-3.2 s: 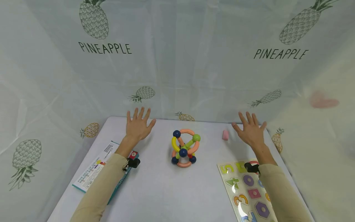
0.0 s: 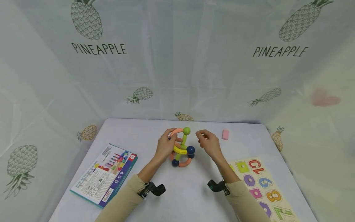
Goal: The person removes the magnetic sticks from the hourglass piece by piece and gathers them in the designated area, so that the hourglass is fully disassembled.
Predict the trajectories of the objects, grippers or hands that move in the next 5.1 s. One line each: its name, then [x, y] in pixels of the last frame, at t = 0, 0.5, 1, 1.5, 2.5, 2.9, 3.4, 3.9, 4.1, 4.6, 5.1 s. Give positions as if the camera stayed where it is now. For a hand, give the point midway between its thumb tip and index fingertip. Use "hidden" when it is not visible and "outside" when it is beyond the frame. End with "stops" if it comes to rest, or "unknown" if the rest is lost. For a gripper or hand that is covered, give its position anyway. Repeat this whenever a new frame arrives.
pink curved magnetic stick: [200, 137] [197, 168] [193, 178] [190, 180] stops
right hand: [198, 134] [195, 162] [190, 173] [189, 174] [190, 169] [194, 146] [185, 135] [182, 131] stops

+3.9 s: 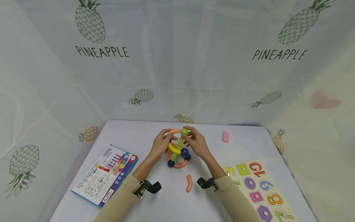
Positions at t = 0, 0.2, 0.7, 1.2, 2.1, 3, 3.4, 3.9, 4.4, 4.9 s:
green magnetic ball: [184, 132] [184, 132] [184, 132] [184, 132] [185, 132] [185, 132] [185, 132] [187, 131] [191, 133] [196, 152]
right hand: [183, 132] [183, 132] [183, 132] [183, 132] [184, 133] [184, 134] [184, 133] [187, 131] [191, 134] [197, 154]

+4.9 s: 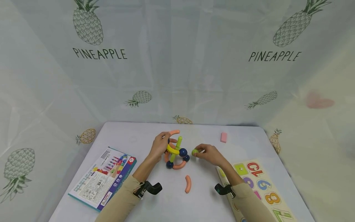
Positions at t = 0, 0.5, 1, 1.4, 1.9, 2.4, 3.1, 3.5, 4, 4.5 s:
green magnetic ball: [195, 152] [198, 163] stops
right hand: [195, 155] [199, 165] [198, 165] [198, 166] [202, 167] [200, 166] [200, 165] [198, 162] [185, 147] [176, 142]

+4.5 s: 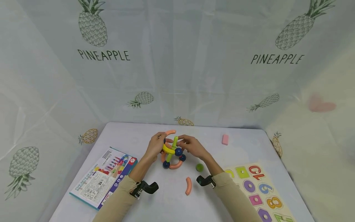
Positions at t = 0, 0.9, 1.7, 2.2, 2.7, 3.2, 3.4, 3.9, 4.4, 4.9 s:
short green magnetic stick: [175, 141] [175, 141] [175, 141] [179, 139] [192, 141] [199, 150] stops
right hand: [177, 143] [174, 143] [174, 144] [179, 142] [192, 143] [201, 150] stops

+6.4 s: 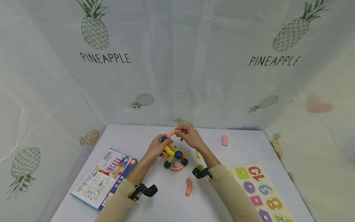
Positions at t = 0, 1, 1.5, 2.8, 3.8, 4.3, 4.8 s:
pink curved magnetic stick: [173, 133] [173, 139] [180, 134] [195, 187] stops
right hand: [176, 133] [172, 142] [179, 137] [194, 185] [194, 181] [186, 158] [170, 139]

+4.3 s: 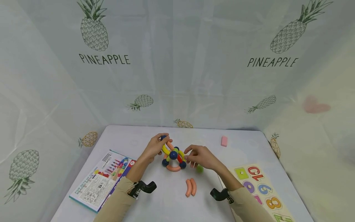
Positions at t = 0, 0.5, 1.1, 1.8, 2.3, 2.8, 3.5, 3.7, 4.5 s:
dark blue magnetic ball: [164, 138] [166, 138] [169, 137] [172, 134] [173, 133] [172, 134] [173, 130] [175, 132] [208, 164]
right hand: [185, 159] [170, 140] [167, 139] [170, 136] [171, 135] [171, 136] [172, 132] [175, 134] [208, 167]

